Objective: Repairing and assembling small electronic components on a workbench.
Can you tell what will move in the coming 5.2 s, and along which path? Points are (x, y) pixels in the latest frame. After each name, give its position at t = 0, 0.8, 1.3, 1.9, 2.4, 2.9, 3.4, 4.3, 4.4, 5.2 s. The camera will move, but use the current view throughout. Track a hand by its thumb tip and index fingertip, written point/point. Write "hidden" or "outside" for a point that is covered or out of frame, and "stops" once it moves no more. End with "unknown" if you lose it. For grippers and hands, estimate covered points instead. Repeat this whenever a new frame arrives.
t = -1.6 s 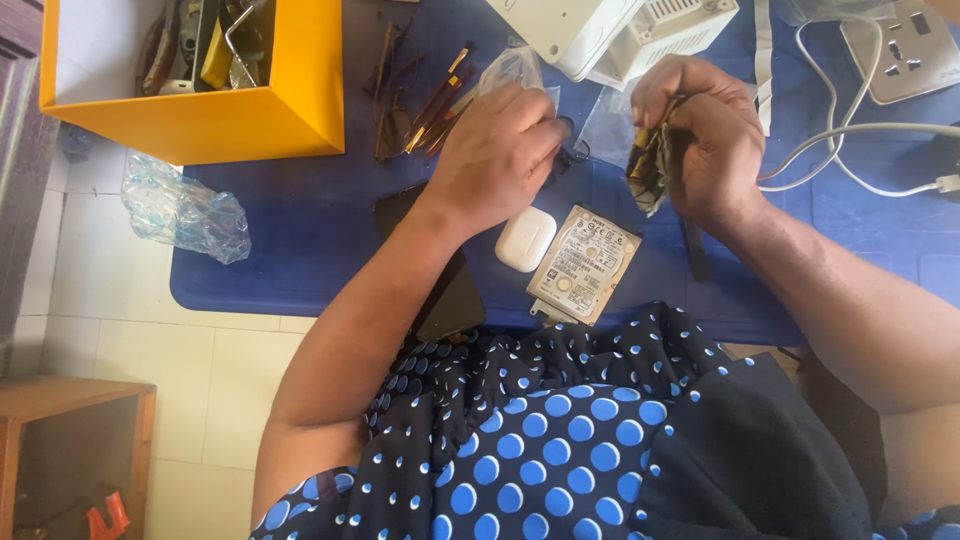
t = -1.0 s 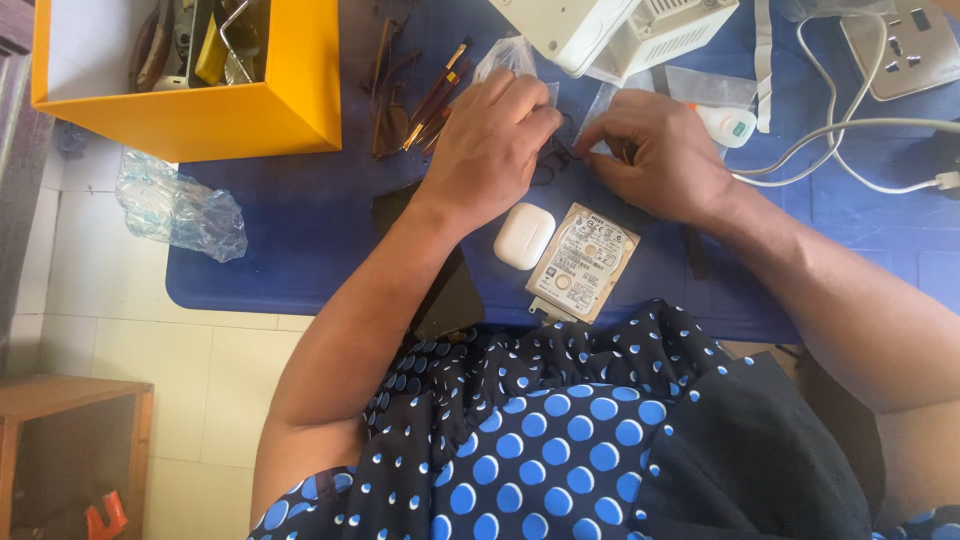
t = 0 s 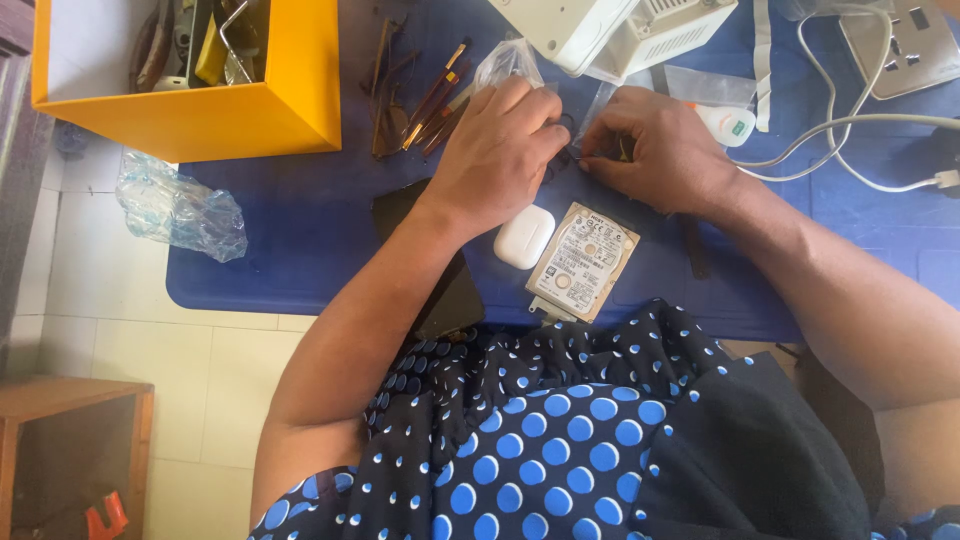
yellow and black patterned cloth: (624, 147) (637, 193) (646, 180) (620, 147) (598, 143) (599, 138) (600, 132) (633, 105) (648, 90) (636, 118)
small black wire loop: (578, 158) (577, 144) (583, 137) (579, 140) hidden hidden hidden hidden hidden (628, 69)
left hand: (553, 148)/(561, 142) (554, 148)/(563, 136) (573, 141)/(562, 139) (570, 155)/(569, 148) (544, 142)/(556, 135) (556, 135)/(562, 116) (566, 122)/(567, 118) (596, 88)/(601, 77) (618, 74)/(625, 56) (615, 71)/(634, 48)
right hand: (590, 167)/(593, 148) (592, 147)/(599, 139) (598, 125)/(601, 126) (635, 135)/(647, 96) (602, 150)/(598, 120) (607, 140)/(604, 111) (611, 124)/(605, 101) (636, 95)/(646, 69) (655, 76)/(663, 55) (650, 125)/(655, 76)

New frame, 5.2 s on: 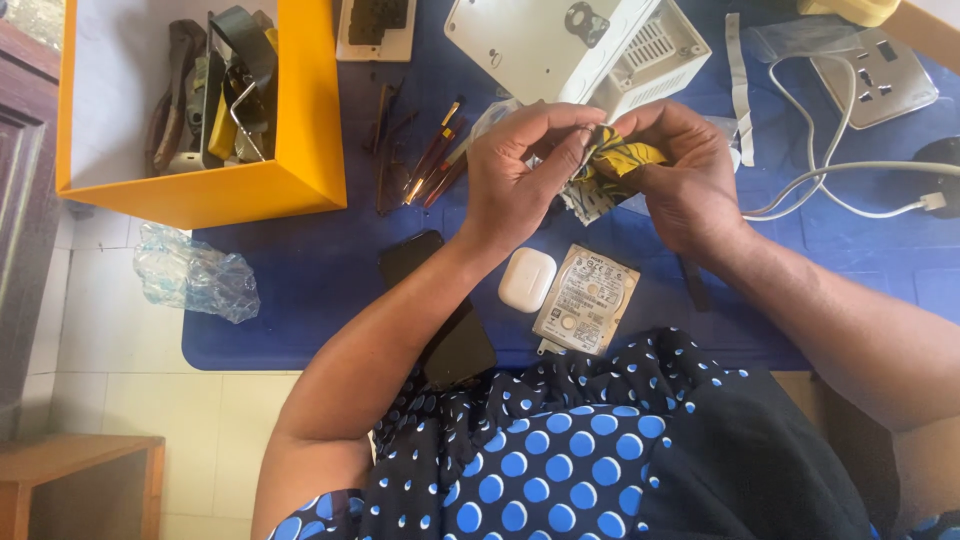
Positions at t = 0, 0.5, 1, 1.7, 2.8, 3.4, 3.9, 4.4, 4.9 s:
yellow and black patterned cloth: (609, 170) (614, 165) (600, 186) (625, 156) (540, 93) (554, 77) (567, 58) (566, 93) (576, 79)
small black wire loop: (594, 132) hidden hidden hidden hidden (528, 73) (534, 50) hidden hidden
left hand: (583, 134)/(597, 114) (587, 137)/(599, 125) (590, 142)/(600, 136) (591, 137)/(600, 116) (514, 83)/(513, 66) (517, 78)/(520, 65) (511, 72)/(519, 63) (534, 90)/(534, 92) (542, 84)/(540, 77)
right hand: (623, 175)/(621, 134) (631, 169)/(630, 130) (610, 169)/(611, 143) (638, 126)/(626, 121) (546, 76)/(547, 63) (567, 63)/(581, 49) (590, 41)/(600, 26) (566, 68)/(571, 49) (562, 85)/(574, 45)

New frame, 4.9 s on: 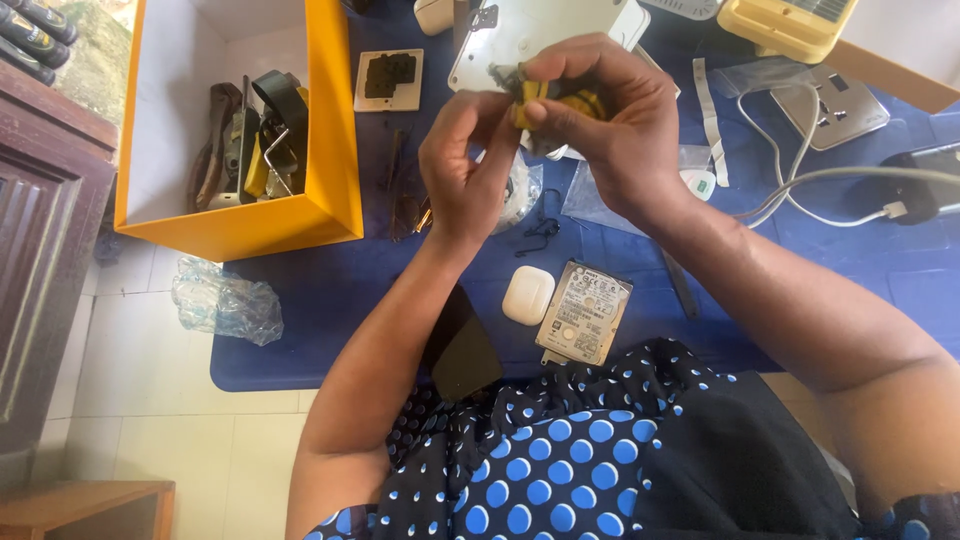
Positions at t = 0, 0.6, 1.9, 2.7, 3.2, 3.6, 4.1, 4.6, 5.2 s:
yellow and black patterned cloth: (546, 108) (559, 130) (579, 127) (570, 135) (579, 118) (573, 117) (568, 122) (571, 125) (555, 115)
left hand: (519, 114)/(517, 108) (539, 101)/(540, 106) (544, 119)/(542, 120) (544, 121)/(539, 130) (539, 122)/(534, 134) (551, 141)/(542, 141) (547, 126)/(542, 133) (542, 124)/(546, 129) (526, 108)/(526, 107)
right hand: (534, 113)/(541, 80) (564, 114)/(560, 93) (579, 112)/(578, 89) (571, 119)/(566, 95) (586, 101)/(586, 76) (575, 115)/(575, 91) (561, 125)/(562, 102) (572, 119)/(571, 97) (570, 139)/(558, 80)

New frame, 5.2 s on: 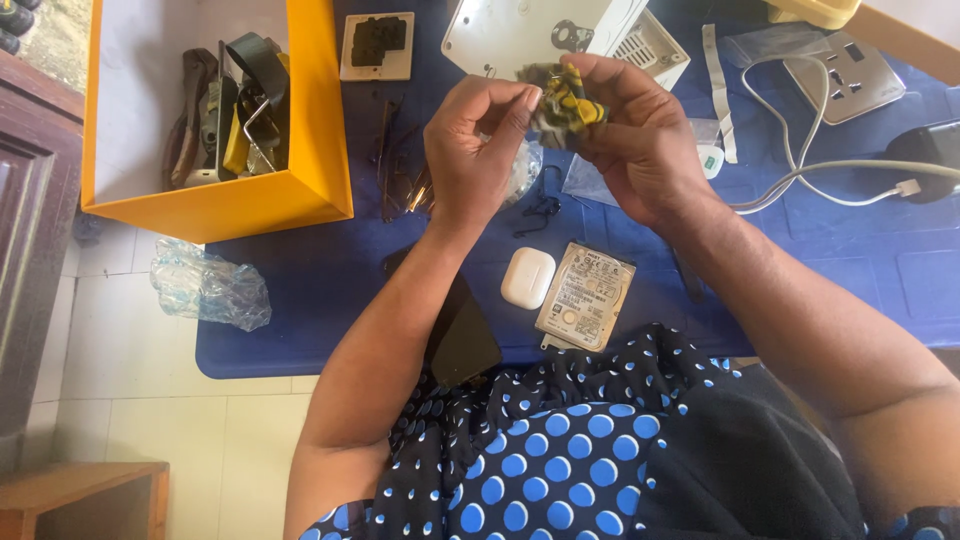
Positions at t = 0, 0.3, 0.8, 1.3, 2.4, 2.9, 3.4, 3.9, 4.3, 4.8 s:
yellow and black patterned cloth: (564, 105) (576, 105) (591, 87) (575, 109) (542, 167) (516, 148) (558, 158) (579, 189) (569, 196) (597, 161)
small dark wire piece: hidden hidden hidden hidden hidden hidden hidden hidden (546, 206) (558, 131)
small clear plastic bag of parts: (522, 171) (522, 171) (522, 171) (522, 171) (498, 172) (495, 174) (506, 166) (510, 165) (510, 163) (523, 167)
left hand: (533, 98)/(533, 96) (550, 110)/(550, 112) (541, 106)/(538, 110) (543, 111)/(541, 116) (505, 123)/(485, 101) (513, 119)/(504, 107) (513, 120)/(503, 93) (524, 115)/(512, 98) (527, 115)/(515, 104) (564, 146)/(575, 107)
right hand: (580, 131)/(569, 66) (577, 115)/(580, 85) (603, 95)/(608, 68) (578, 122)/(579, 90) (537, 173)/(523, 151) (538, 172)/(509, 149) (599, 149)/(571, 156) (557, 208)/(548, 192) (559, 208)/(550, 199) (582, 124)/(572, 119)

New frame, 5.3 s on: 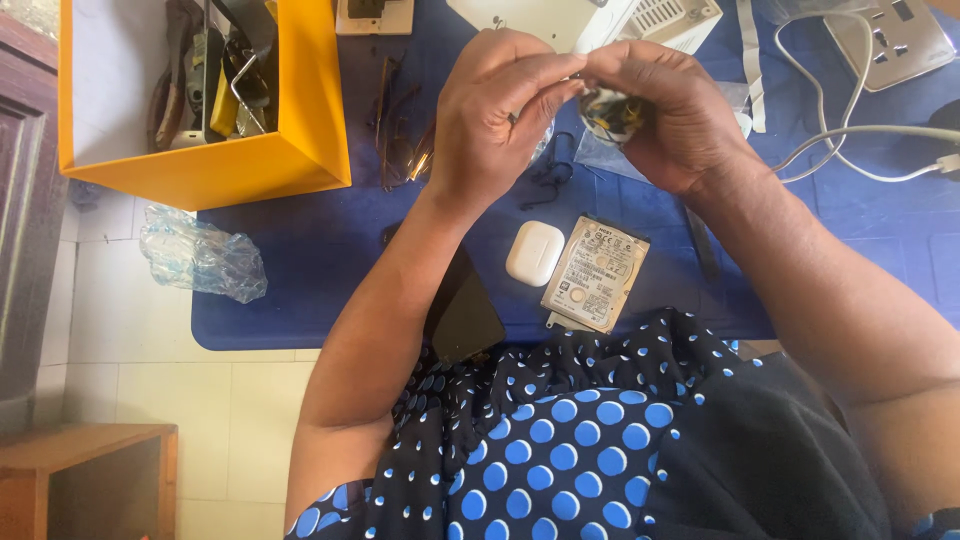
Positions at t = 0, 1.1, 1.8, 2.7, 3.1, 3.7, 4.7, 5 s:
yellow and black patterned cloth: (615, 114) (600, 127) (598, 122) (611, 122) (609, 119) (609, 125) (606, 130) (611, 121)
left hand: (579, 87)/(581, 57) (582, 109)/(574, 87) (570, 88)/(566, 76) (582, 93)/(575, 82) (576, 89)/(579, 71) (583, 98)/(577, 80) (580, 100)/(573, 84) (556, 78)/(564, 55)
right hand: (615, 64)/(597, 66) (591, 95)/(599, 72) (596, 79)/(595, 69) (603, 73)/(608, 64) (607, 66)/(606, 57) (601, 77)/(606, 67) (594, 80)/(598, 73) (605, 79)/(610, 67)

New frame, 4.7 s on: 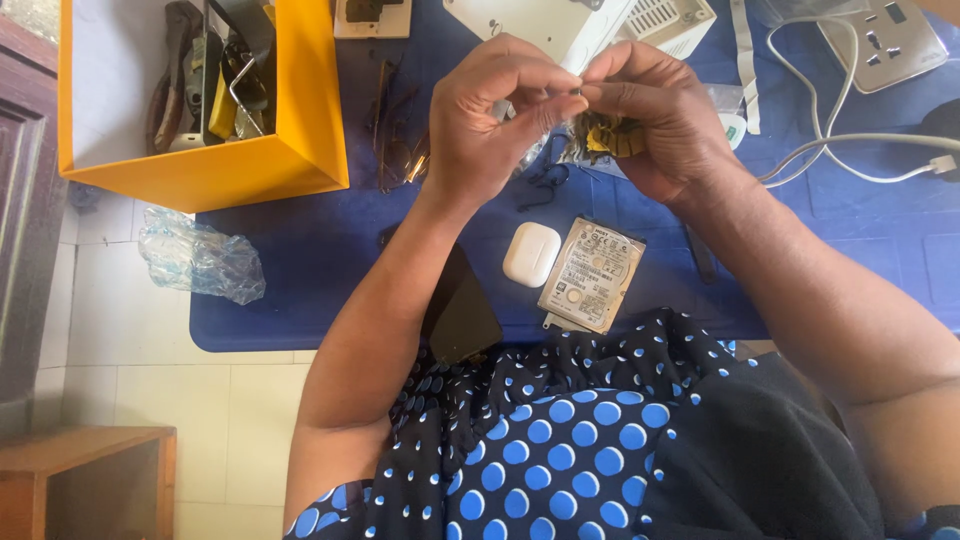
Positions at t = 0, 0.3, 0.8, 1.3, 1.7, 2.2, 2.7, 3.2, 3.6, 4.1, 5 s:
yellow and black patterned cloth: (605, 135) (609, 126) (602, 132) (606, 131) (611, 129) (613, 128) (610, 134) (600, 143) (606, 136) (602, 164) (581, 165)
left hand: (579, 105)/(572, 90) (555, 83)/(563, 61) (567, 91)/(577, 66) (566, 91)/(574, 76) (555, 85)/(565, 68) (552, 83)/(569, 62) (549, 87)/(559, 67) (561, 104)/(560, 83) (563, 107)/(564, 94) (519, 118)/(510, 110) (533, 112)/(528, 103)
right hand: (593, 86)/(597, 79) (604, 85)/(609, 73) (592, 81)/(596, 74) (595, 85)/(606, 76) (605, 83)/(610, 73) (607, 80)/(612, 74) (602, 88)/(607, 81) (588, 100)/(596, 90) (589, 95)/(605, 84) (567, 136)/(563, 129) (559, 189)/(552, 171)

